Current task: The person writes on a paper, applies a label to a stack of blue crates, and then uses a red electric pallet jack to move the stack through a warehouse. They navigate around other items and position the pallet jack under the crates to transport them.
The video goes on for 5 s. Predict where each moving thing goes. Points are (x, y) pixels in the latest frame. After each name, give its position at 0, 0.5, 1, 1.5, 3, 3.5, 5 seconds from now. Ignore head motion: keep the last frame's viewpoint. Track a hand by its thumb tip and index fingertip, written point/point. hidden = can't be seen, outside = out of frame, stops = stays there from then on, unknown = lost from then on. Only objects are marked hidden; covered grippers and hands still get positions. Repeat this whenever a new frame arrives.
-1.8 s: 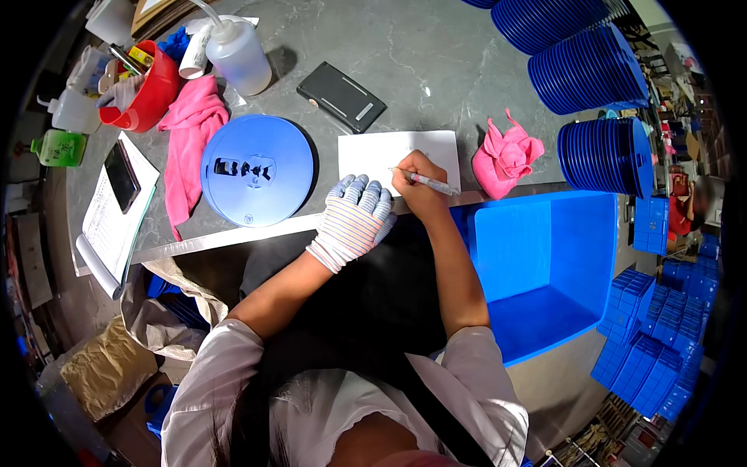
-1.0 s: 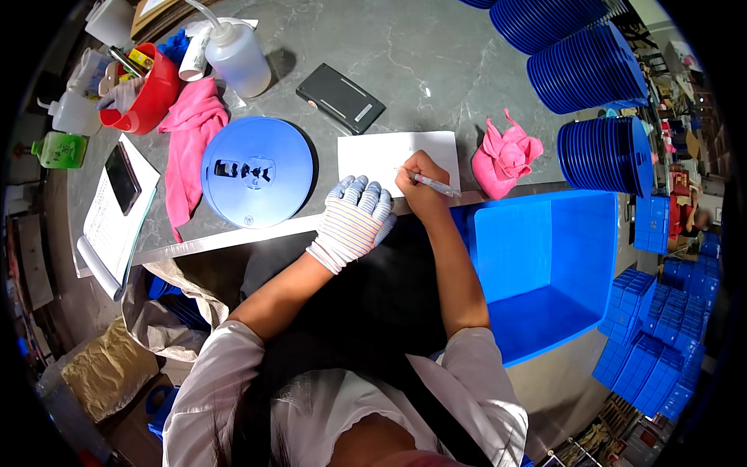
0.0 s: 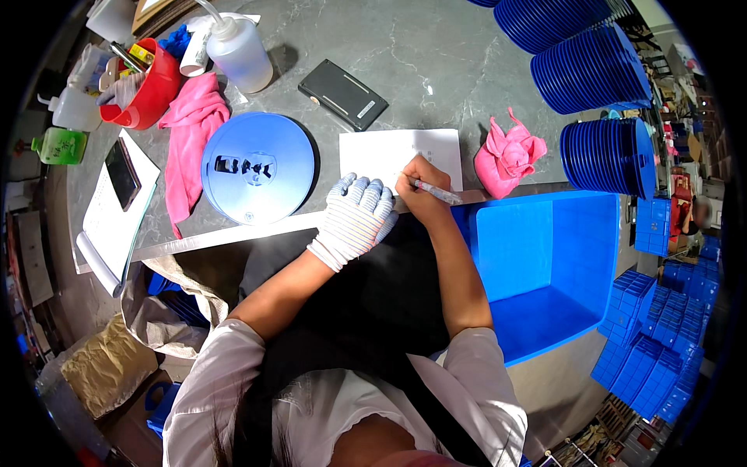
white paper label: (398, 159) (397, 159) (398, 163) (370, 171) (370, 170) hidden (370, 181)
white pen: (432, 189) (432, 189) (501, 179) (456, 180) (451, 176) (446, 180) (402, 125)
right hand: (402, 175)/(410, 178) (401, 177)/(410, 180) (469, 154)/(471, 158) (420, 165)/(427, 166) (420, 162)/(428, 165) (415, 169)/(424, 171) (428, 137)/(435, 125)

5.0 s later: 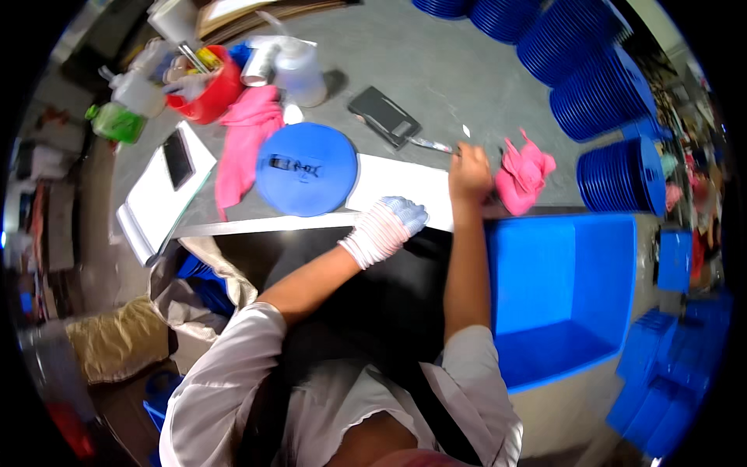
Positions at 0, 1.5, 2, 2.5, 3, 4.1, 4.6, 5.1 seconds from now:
white paper label: (400, 190) (352, 302) (403, 272) (397, 276) (369, 312) (170, 460) (105, 376) (81, 390)
left hand: (410, 226)/(424, 215) (335, 340)/(348, 342) (357, 296)/(369, 284) (332, 310)/(342, 303) (326, 336)/(323, 327) (244, 450)/(244, 439) (286, 452)/(291, 445) (76, 402)/(72, 407)
right hand: (454, 157)/(460, 146) (425, 300)/(400, 292) (430, 296)/(432, 282) (430, 296)/(429, 286) (409, 329)/(409, 321) (176, 442)/(168, 432) (101, 358)/(102, 353) (72, 372)/(74, 375)

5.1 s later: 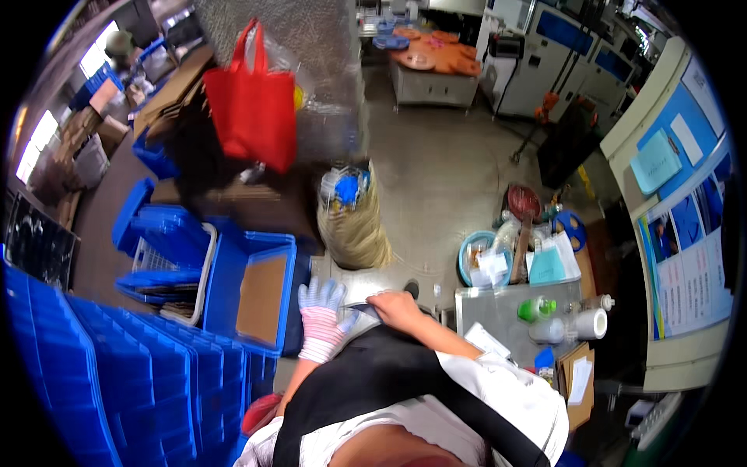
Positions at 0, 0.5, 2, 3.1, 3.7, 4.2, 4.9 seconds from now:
white paper label: (360, 306) (447, 191) (319, 45) (295, 15) (290, 3) (294, 5) (296, 5)
orange and blue tape dispenser: hidden hidden outside (293, 11) outside outside outside
left hand: (356, 316)/(341, 291) (434, 183)/(431, 184) (313, 48)/(303, 44) (289, 14)/(290, 19) (292, 2)/(292, 4) stops
right hand: (379, 306)/(374, 301) (459, 189)/(458, 180) (368, 60)/(368, 62) (297, 17)/(296, 19) outside/(304, 6) (306, 5)/(304, 9) (305, 7)/(300, 11)

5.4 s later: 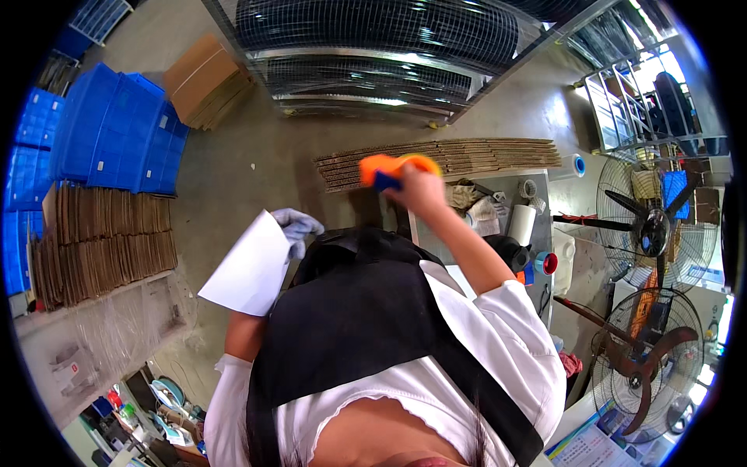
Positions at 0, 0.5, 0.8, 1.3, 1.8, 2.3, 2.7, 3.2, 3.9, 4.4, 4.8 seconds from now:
white paper label: (249, 267) (234, 288) (193, 254) (156, 178) (115, 160) (115, 101) (120, 85) (159, 28) outside outside outside
orange and blue tape dispenser: (397, 172) (464, 155) (470, 155) (470, 155) hidden hidden hidden hidden hidden hidden hidden
strip of clear tape: (336, 224) (280, 206) (227, 180) (189, 122) (198, 23) (192, 6) (201, 2) outside outside outside outside
left hand: (306, 221)/(311, 226) (250, 224)/(260, 224) (207, 198)/(218, 194) (164, 141)/(171, 140) (125, 126)/(132, 127) (127, 77)/(132, 76) (132, 64)/(137, 62) (172, 8)/(177, 9) outside outside outside
right hand: (391, 194)/(408, 178) (453, 161)/(477, 146) (278, 172)/(270, 166) (191, 117)/(193, 119) (201, 14)/(201, 15) (194, 2)/(194, 3) outside outside outside outside outside

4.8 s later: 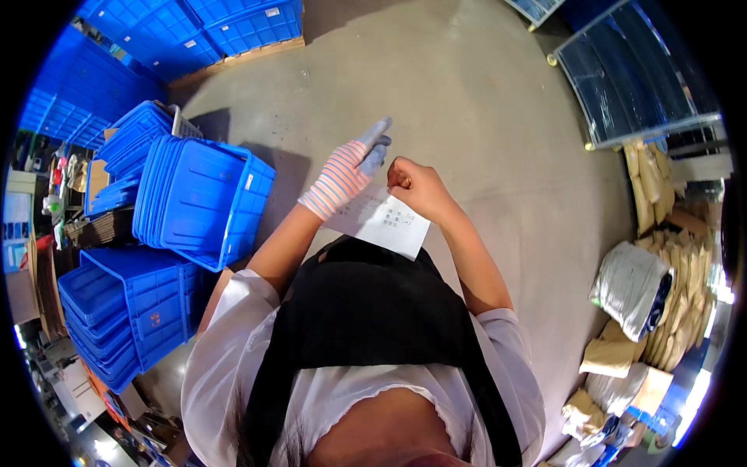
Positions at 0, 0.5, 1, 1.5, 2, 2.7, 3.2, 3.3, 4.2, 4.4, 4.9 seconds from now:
white paper label: (376, 218) (374, 79) outside outside hidden hidden hidden hidden hidden hidden hidden
left hand: (383, 156)/(387, 125) (357, 63)/(360, 32) outside outside outside outside outside outside outside outside outside
right hand: (392, 189)/(395, 180) (374, 60)/(368, 45) outside outside unknown

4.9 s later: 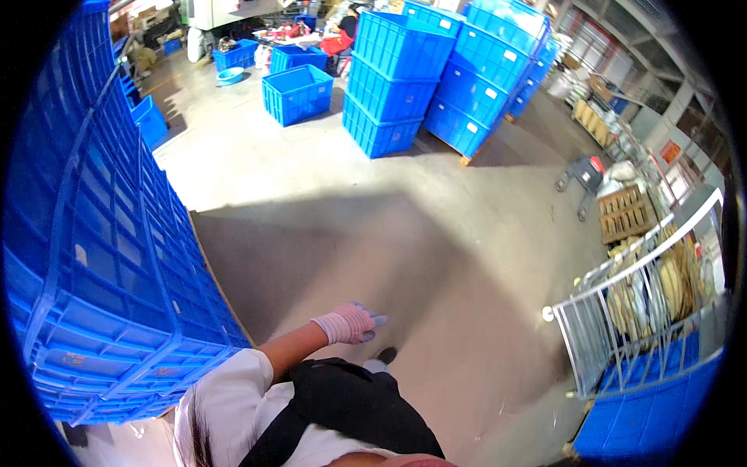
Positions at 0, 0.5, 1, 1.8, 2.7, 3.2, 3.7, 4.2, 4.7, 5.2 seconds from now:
left hand: (369, 332)/(380, 320) (361, 284)/(357, 276) (372, 260)/(367, 262) (466, 176)/(462, 180) (546, 151)/(542, 153) (526, 138)/(521, 140) (583, 101)/(585, 100) (586, 96)/(586, 94) (589, 103)/(590, 103) (579, 127)/(580, 130)
right hand: (416, 429)/(416, 430) (484, 287)/(482, 289) (487, 256)/(484, 256) (532, 226)/(532, 228) (564, 220)/(563, 220) (568, 158)/(567, 161) (566, 174)/(566, 176) (571, 142)/(571, 144) (574, 157)/(573, 159) (609, 139)/(608, 141)

